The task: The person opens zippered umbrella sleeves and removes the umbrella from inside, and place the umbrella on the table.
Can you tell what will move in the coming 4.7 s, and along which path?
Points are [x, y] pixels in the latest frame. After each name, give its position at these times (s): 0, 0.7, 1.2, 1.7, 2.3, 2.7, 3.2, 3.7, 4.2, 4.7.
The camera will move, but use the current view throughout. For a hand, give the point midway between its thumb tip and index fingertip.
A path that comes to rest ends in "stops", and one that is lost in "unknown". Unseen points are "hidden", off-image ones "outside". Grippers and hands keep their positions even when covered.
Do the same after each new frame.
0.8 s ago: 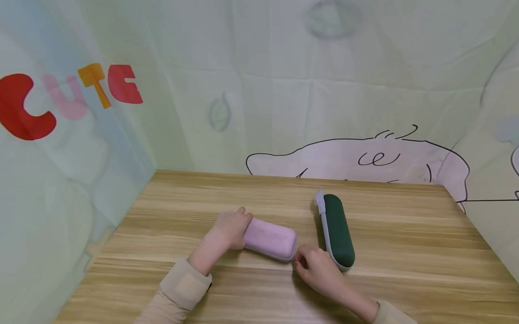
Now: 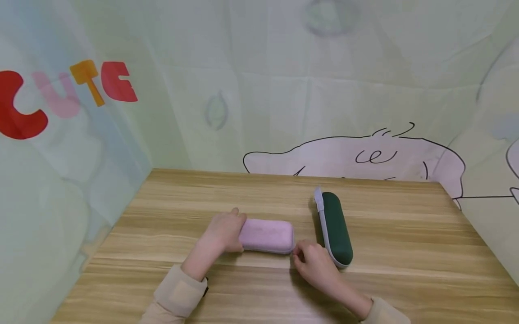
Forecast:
right hand: [285, 255] [284, 253] [281, 249] [281, 249] [279, 249] [278, 250] [277, 250] [276, 251] [271, 252] [268, 253]

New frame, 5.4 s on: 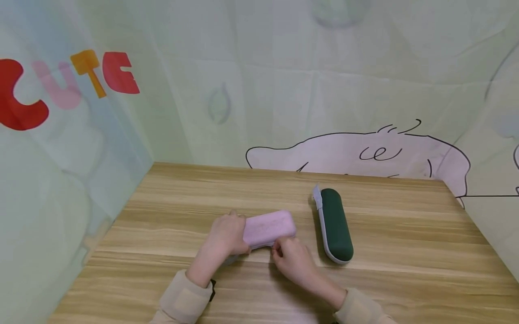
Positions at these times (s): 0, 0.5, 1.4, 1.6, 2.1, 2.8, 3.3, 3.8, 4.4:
right hand: [265, 251] [262, 252] [258, 253] [257, 254] [252, 255] [250, 255] [250, 254] [252, 254] [261, 247]

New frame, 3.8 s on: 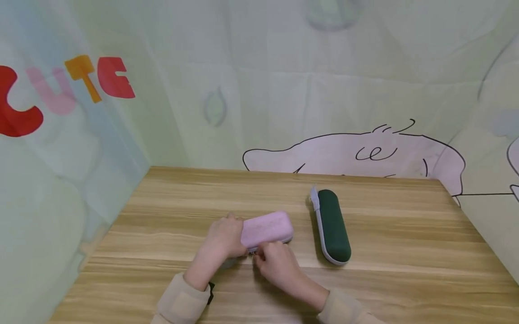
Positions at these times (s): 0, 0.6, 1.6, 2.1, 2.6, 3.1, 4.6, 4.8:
left hand: [234, 238] [234, 237] [236, 228] [238, 223] [243, 214] [250, 207] stops
right hand: [249, 257] [259, 249] [273, 237] [274, 235] [276, 232] [276, 236] [264, 236] [264, 237]

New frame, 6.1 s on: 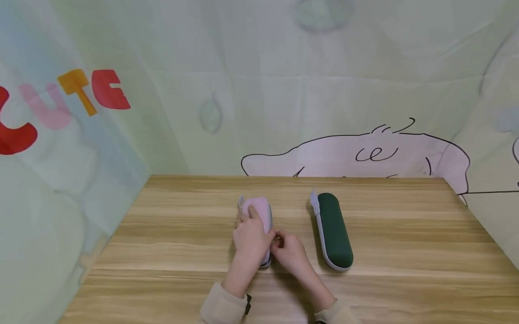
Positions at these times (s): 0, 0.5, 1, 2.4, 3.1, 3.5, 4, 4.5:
pink zippered umbrella case: [255, 232] [255, 233] [251, 232] [235, 230] [231, 231] stops
left hand: [251, 217] [249, 217] [238, 213] [206, 217] [196, 221] stops
right hand: [263, 240] [261, 240] [257, 242] [251, 240] [250, 240] [250, 240] [251, 237] [249, 224]

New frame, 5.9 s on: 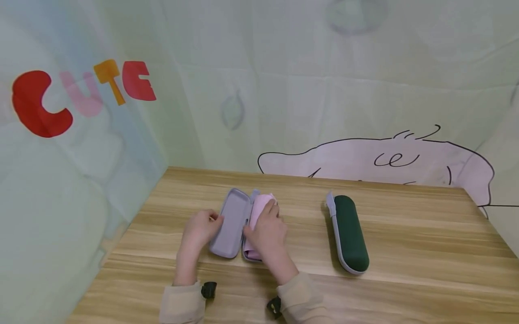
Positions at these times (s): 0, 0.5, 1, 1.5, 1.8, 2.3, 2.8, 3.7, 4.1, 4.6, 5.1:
folded pink umbrella: [259, 227] [260, 227] [260, 227] [260, 226] [260, 225] [263, 221] [272, 221] [284, 228] stops
right hand: [251, 212] [251, 211] [252, 211] [253, 211] [254, 209] [256, 205] [266, 204] [277, 211] stops

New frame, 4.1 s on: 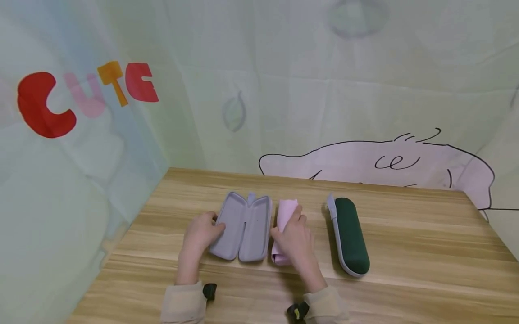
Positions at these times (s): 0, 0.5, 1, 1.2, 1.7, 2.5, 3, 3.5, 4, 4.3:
left hand: [212, 223] [213, 222] [214, 220] [213, 218] [212, 215] [215, 211] [218, 206] [226, 208] [234, 210] [242, 210]
right hand: [278, 216] [278, 217] [279, 217] [278, 216] [280, 214] [282, 212] [292, 214] [298, 216] [309, 217] [317, 219]

